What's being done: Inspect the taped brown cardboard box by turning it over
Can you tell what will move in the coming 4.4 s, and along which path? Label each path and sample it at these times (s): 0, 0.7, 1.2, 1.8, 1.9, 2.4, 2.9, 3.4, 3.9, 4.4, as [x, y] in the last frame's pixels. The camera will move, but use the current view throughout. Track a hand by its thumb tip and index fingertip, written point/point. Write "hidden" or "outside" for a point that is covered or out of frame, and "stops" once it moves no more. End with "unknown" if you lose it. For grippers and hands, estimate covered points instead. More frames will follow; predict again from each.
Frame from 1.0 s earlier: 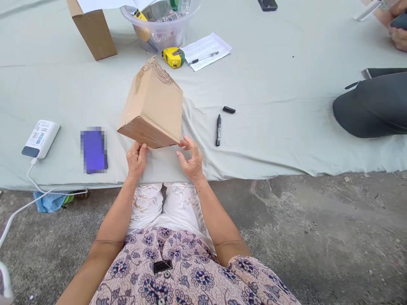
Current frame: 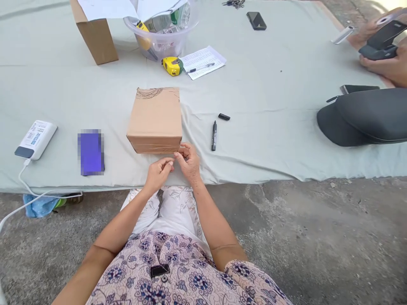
taped brown cardboard box with scribbles: [156, 119] [152, 116] [153, 123] [161, 121] [161, 122] [161, 123] [161, 122] [160, 120] [160, 121] [162, 114]
left hand: [173, 161]/[176, 161] [163, 149]/[147, 133] [117, 142]/[122, 132] [121, 108]/[126, 110] [117, 106]/[123, 112] [122, 132]/[126, 119] [128, 129]/[118, 113] [150, 132]/[130, 119] [136, 139]/[127, 123] [136, 140]/[134, 136]
right hand: [175, 152]/[178, 145] [175, 155]/[174, 146] [178, 151]/[175, 143] [187, 145]/[193, 135] [187, 145]/[191, 138] [187, 146]/[188, 144] [183, 145]/[201, 131] [165, 135]/[192, 114] [194, 139]/[196, 125] [189, 145]/[189, 141]

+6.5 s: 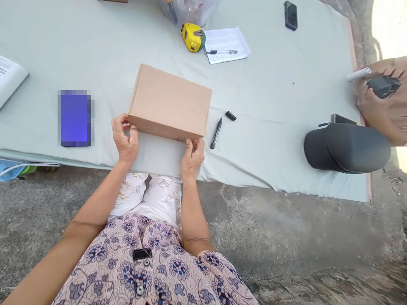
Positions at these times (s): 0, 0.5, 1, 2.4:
taped brown cardboard box with scribbles: [170, 103] [176, 108] [176, 112] [175, 103]
left hand: [134, 124]/[130, 118] [132, 132]/[125, 119] [135, 140]/[130, 121] [134, 129]/[135, 128]
right hand: [190, 140]/[191, 137] [197, 149]/[213, 140] [192, 156]/[217, 148] [196, 145]/[203, 139]

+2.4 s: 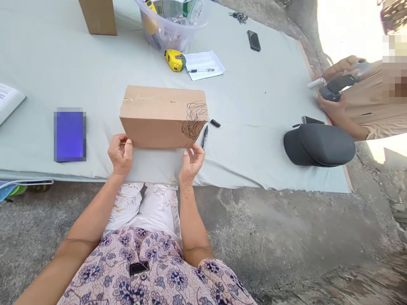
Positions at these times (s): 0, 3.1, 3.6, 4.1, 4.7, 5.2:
taped brown cardboard box with scribbles: [164, 116] [162, 105] [161, 104] [165, 101] stops
black marker pen: [205, 137] [180, 163] [187, 158] [182, 165] [199, 141] [197, 141]
left hand: [128, 141]/[129, 140] [151, 146]/[132, 106] [151, 146]/[136, 110] [149, 141]/[138, 113] [105, 144]/[95, 124] [67, 136]/[66, 138]
right hand: [186, 152]/[192, 146] [168, 164]/[175, 155] [175, 149]/[172, 145] [174, 159]/[172, 153] [182, 146]/[195, 135] [185, 143]/[196, 134]

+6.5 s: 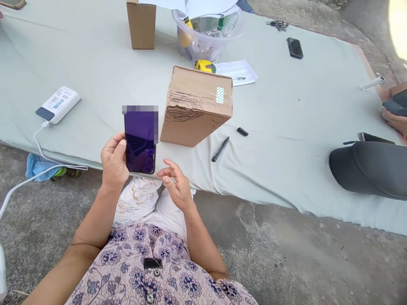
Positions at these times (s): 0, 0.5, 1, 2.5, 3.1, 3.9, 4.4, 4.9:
taped brown cardboard box with scribbles: [196, 105] [196, 105] [196, 105] [201, 120] [190, 118] [188, 116] [192, 115] [195, 112]
smartphone with purple screen: [140, 141] [175, 140] [120, 125] [115, 124] stops
left hand: [126, 139]/[127, 133] [153, 141]/[156, 132] [111, 126]/[112, 120] [153, 140]/[161, 129] [154, 143]/[158, 126] [165, 141]/[160, 126] [167, 141]/[164, 127] [174, 151]/[174, 136]
right hand: [163, 177]/[163, 161] [167, 177]/[173, 165] [200, 163]/[199, 156] [197, 161]/[212, 144] [197, 155]/[215, 139] [191, 154]/[198, 144] [199, 154]/[201, 149] [198, 154]/[199, 150]

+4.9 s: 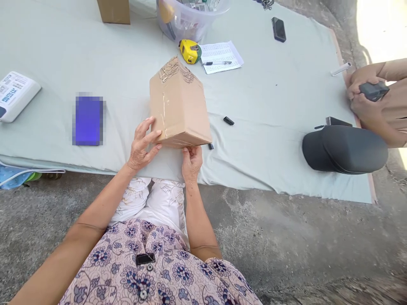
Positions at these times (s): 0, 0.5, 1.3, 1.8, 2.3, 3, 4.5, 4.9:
taped brown cardboard box with scribbles: [179, 104] [170, 104] [184, 105] [178, 105] [179, 101] [183, 102] [180, 103] [180, 100]
left hand: [160, 148]/[159, 132] [157, 147]/[140, 121] [161, 150]/[157, 126] [157, 148]/[152, 123] [172, 141]/[171, 118] [180, 142]/[170, 119] stops
right hand: [185, 148]/[187, 144] [184, 154]/[180, 160] [201, 141]/[207, 130] [176, 135]/[196, 135] [186, 139]/[194, 134] [193, 142]/[194, 133] [186, 141]/[184, 134] [186, 141]/[182, 137]

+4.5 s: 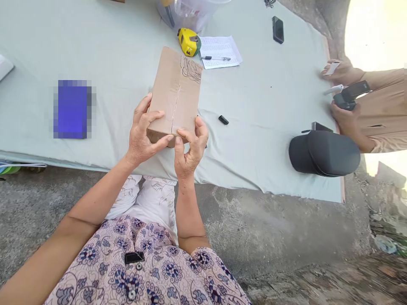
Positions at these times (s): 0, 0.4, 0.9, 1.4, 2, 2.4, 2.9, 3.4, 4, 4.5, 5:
taped brown cardboard box with scribbles: [175, 97] [176, 94] [176, 94] [175, 94] [175, 96] [175, 96] [176, 96] [175, 96] [176, 99] [173, 99] [175, 108]
left hand: [171, 142]/[162, 115] [173, 140]/[163, 115] [172, 140]/[164, 115] [170, 140]/[162, 115] [168, 139]/[162, 116] [169, 140]/[162, 116] [169, 140]/[162, 116] [171, 141]/[162, 117] [169, 141]/[161, 116] [170, 138]/[158, 115] [146, 127]/[127, 100]
right hand: [180, 139]/[178, 131] [179, 139]/[176, 134] [176, 139]/[175, 132] [175, 137]/[172, 133] [180, 141]/[178, 132] [179, 140]/[178, 135] [180, 142]/[178, 134] [181, 139]/[178, 135] [183, 139]/[178, 133] [183, 138]/[178, 133] [170, 151]/[165, 140]

